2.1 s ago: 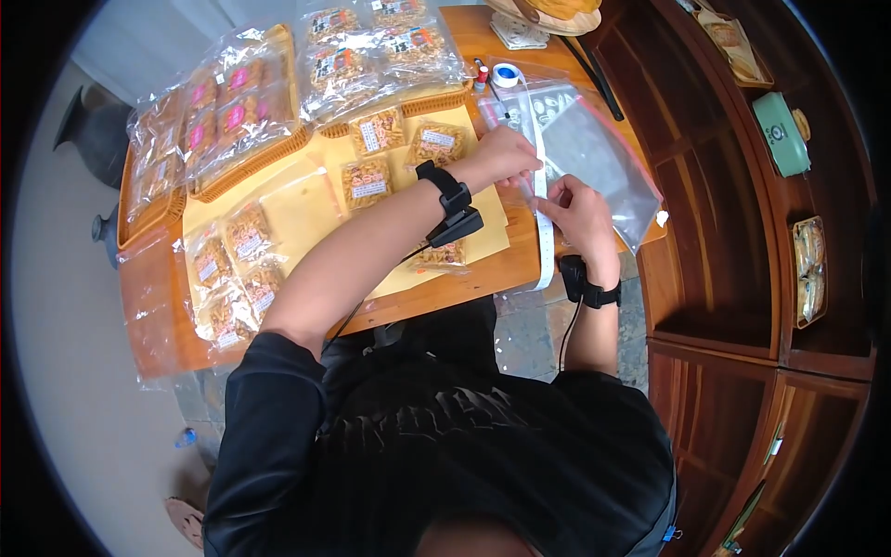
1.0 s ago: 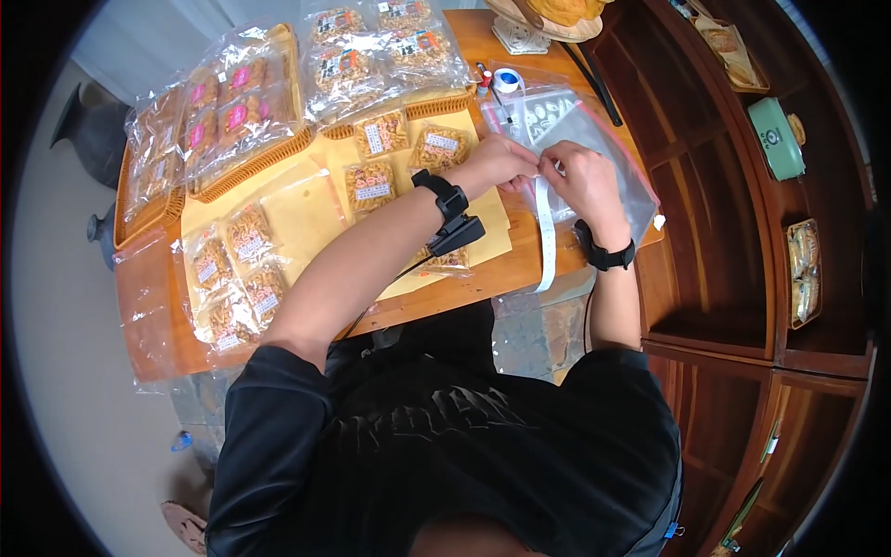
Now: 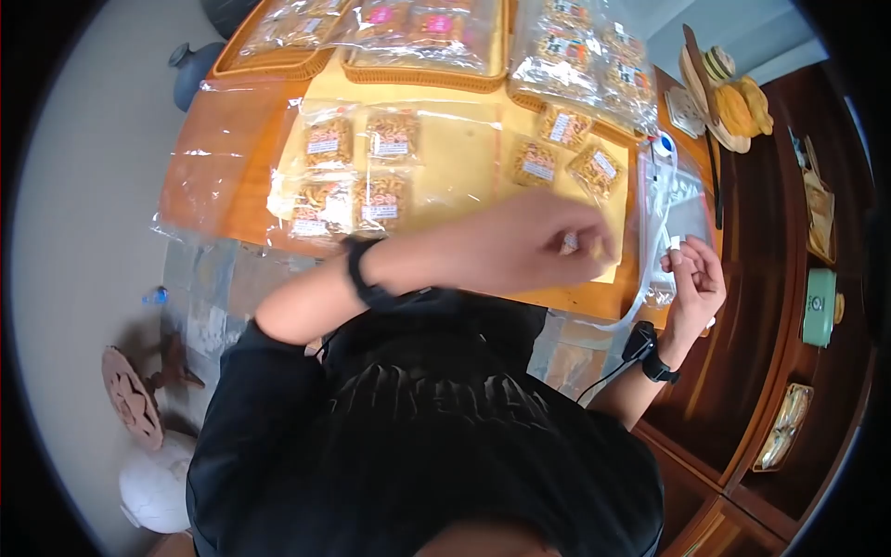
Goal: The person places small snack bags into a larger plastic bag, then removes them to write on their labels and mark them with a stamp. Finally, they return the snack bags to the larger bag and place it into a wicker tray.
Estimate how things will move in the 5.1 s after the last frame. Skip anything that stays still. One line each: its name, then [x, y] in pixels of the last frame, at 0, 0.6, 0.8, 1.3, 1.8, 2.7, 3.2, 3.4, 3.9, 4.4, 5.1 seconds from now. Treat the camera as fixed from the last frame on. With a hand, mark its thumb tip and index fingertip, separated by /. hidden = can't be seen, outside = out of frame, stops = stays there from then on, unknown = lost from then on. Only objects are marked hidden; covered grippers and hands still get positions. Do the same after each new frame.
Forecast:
small white sticker label: [675, 242] [424, 175] [370, 185] hidden hidden [367, 186] stops
black and clear pen: hidden hidden hidden hidden hidden hidden [677, 166] [718, 151] [439, 224] [428, 250] [426, 179]
left hand: [599, 273]/[608, 257] [365, 213]/[352, 174] [372, 219]/[340, 162] [369, 218]/[328, 154] [370, 218]/[332, 155] [375, 217]/[349, 163] [377, 215]/[341, 153] [376, 217]/[337, 150] [376, 259]/[360, 190] [372, 285]/[358, 271] [358, 237]/[360, 209]
right hand: [677, 254]/[686, 236] [433, 168]/[427, 150] [372, 180]/[372, 166] [361, 180]/[368, 169] [362, 181]/[373, 169] [633, 143]/[644, 152] [673, 166]/[677, 175] [725, 167]/[726, 177] [471, 229]/[474, 210] [352, 252]/[338, 240] [361, 184]/[378, 184]

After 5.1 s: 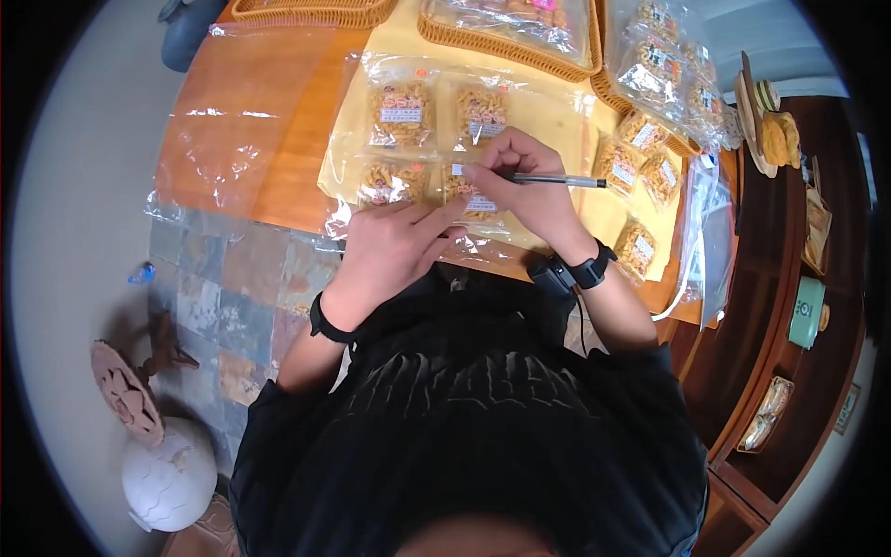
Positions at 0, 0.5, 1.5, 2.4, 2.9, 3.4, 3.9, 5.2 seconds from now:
black and clear pen: [543, 178] [530, 158] [531, 160] [532, 160] [532, 160] [531, 160] [579, 150] [536, 257]
left hand: [458, 234]/[464, 202] [459, 226]/[461, 186] [461, 227]/[464, 191] [455, 227]/[460, 183] [456, 225]/[461, 183] [461, 226]/[461, 185] [462, 225]/[463, 183] [538, 269]/[537, 258]
right hand: [469, 173]/[490, 175] [462, 151]/[487, 158] [462, 154]/[484, 160] [466, 152]/[490, 158] [466, 147]/[492, 159] [469, 152]/[492, 160] [496, 125]/[517, 139] [592, 249]/[593, 232]

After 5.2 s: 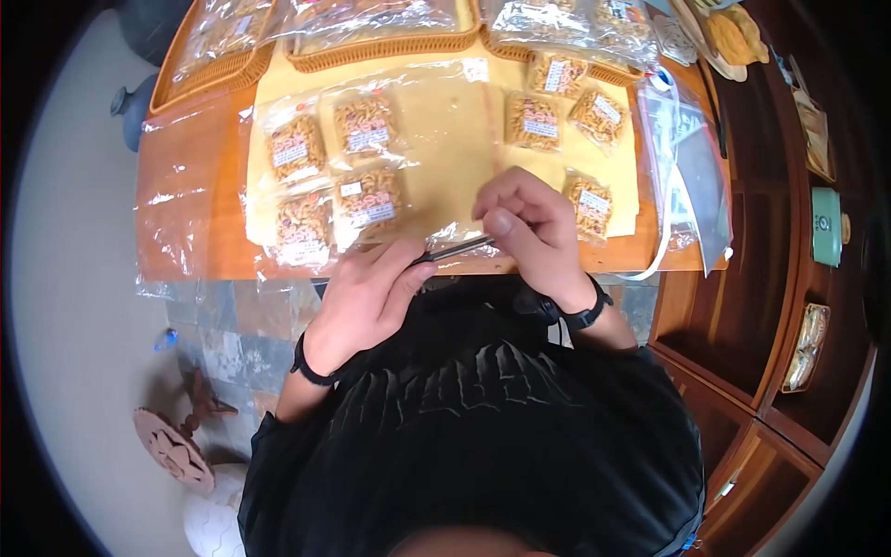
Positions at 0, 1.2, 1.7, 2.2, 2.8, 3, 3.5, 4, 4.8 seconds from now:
black and clear pen: [466, 246] [649, 106] stops
red and grey stamp: hidden hidden [704, 67] [357, 240] [369, 170] [343, 182] [334, 191] [360, 159] [409, 235]
left hand: [430, 267]/[424, 256] [298, 231]/[295, 216] [300, 238]/[291, 223] [370, 271]/[351, 240] [337, 247]/[332, 230] [350, 235]/[344, 218] [350, 234]/[342, 225] [349, 236]/[344, 214] [387, 253]/[381, 199]
right hand: [472, 232]/[472, 211] [659, 97]/[669, 94] [702, 63]/[709, 64] [369, 249]/[349, 224] [380, 170]/[367, 159] [349, 187]/[341, 173] [339, 194]/[331, 185] [367, 172]/[356, 160] [422, 238]/[407, 220]

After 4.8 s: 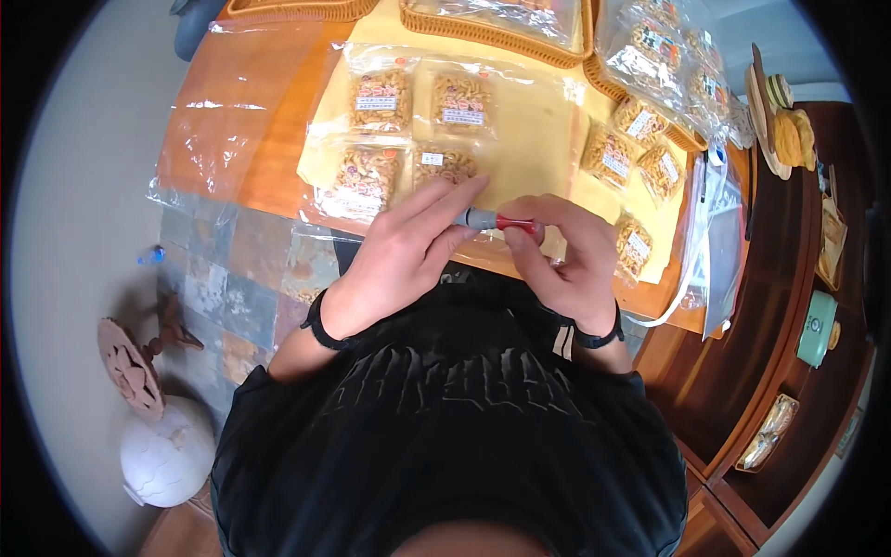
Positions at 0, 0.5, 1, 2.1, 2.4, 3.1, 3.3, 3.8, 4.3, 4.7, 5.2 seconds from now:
small white sticker label: [432, 159] [432, 159] [432, 159] [432, 159] [432, 159] [444, 155] [446, 158] [450, 159] [449, 154] outside hidden
red and grey stamp: [501, 223] [530, 243] [621, 217] hidden hidden hidden hidden hidden hidden hidden hidden
large clear bag of four snack packets: [443, 142] [443, 142] [443, 142] [443, 142] [445, 144] [449, 145] [449, 147] [449, 148] [445, 140] [382, 17] outside
left hand: [465, 233]/[482, 179] [497, 251]/[521, 200] [486, 252]/[502, 194] [315, 130]/[301, 108] [323, 115]/[335, 110] [316, 130]/[333, 119] [323, 130]/[335, 117] [318, 135]/[331, 118] [309, 127]/[334, 115] [245, 91]/[271, 59] outside
right hand: [516, 230]/[514, 209] [541, 252]/[541, 234] [627, 227]/[628, 215] [573, 202]/[593, 174] [535, 184]/[548, 148] [561, 159]/[580, 130] [550, 152]/[591, 125] [536, 144]/[558, 98] [548, 127]/[568, 57] unknown

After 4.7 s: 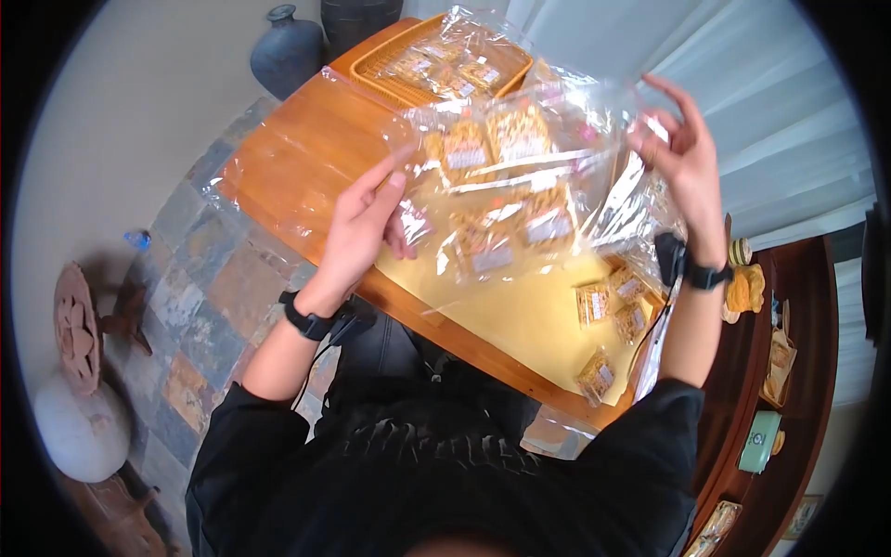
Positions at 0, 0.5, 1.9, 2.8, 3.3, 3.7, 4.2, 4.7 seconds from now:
large clear bag of four snack packets: [512, 181] [459, 52] [448, 64] stops
large clear plastic bag: [306, 160] [306, 160] [306, 160] [306, 160] [305, 159] [310, 184] [471, 257] [472, 283]
left hand: [403, 181]/[419, 162] [433, 80]/[424, 67] [361, 69]/[367, 55] [377, 80]/[375, 40] [220, 211]/[220, 201] [251, 237]/[228, 175] [388, 288]/[377, 194] [410, 293]/[420, 233]
right hand: [631, 135]/[644, 81] outside [511, 26]/[522, 19] [520, 131]/[506, 118] [622, 288]/[618, 268] [624, 368]/[625, 354] [630, 326]/[629, 302] [576, 318]/[592, 290]

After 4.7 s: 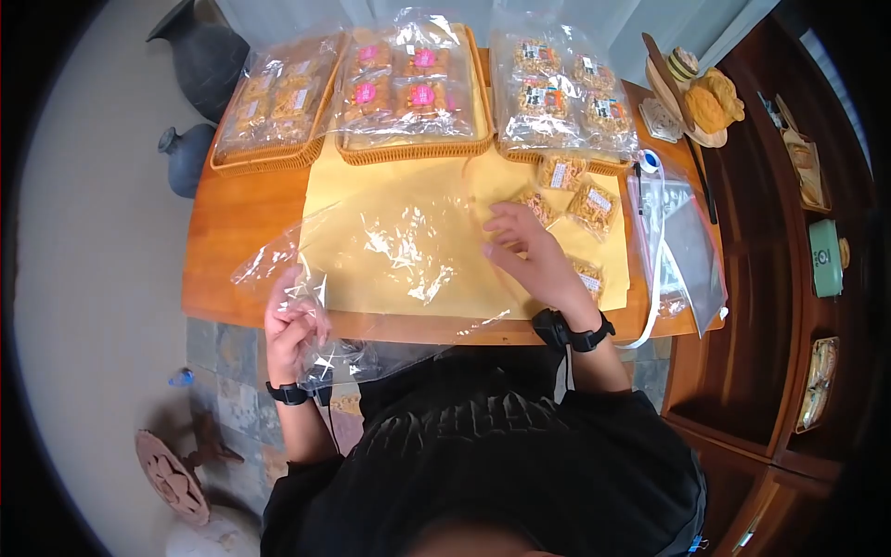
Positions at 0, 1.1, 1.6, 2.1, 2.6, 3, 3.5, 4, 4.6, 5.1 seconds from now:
large clear plastic bag: [383, 272] [390, 322] [419, 271] [446, 267] [436, 240] [437, 236] [434, 240] [425, 241] [423, 260] [414, 267]
small square snack packet: [533, 207] [533, 207] [533, 207] [533, 207] [541, 209] [550, 195] [576, 221] [543, 195] [399, 238] [337, 243]
left hand: [312, 320]/[299, 265] [319, 358]/[309, 296] [314, 300]/[305, 256] [329, 261]/[349, 251] [304, 264]/[316, 242] [304, 260]/[315, 239] [308, 261]/[322, 240] [308, 262]/[322, 240] [345, 276]/[340, 235] [348, 273]/[351, 247]
right hand: [488, 251]/[496, 210] [489, 275]/[490, 246] [514, 272]/[497, 262] [563, 284]/[532, 277] [540, 224]/[556, 192] [555, 214]/[566, 183] [569, 230]/[580, 186] [532, 209]/[545, 176] [417, 241]/[398, 223] [366, 252]/[354, 219]

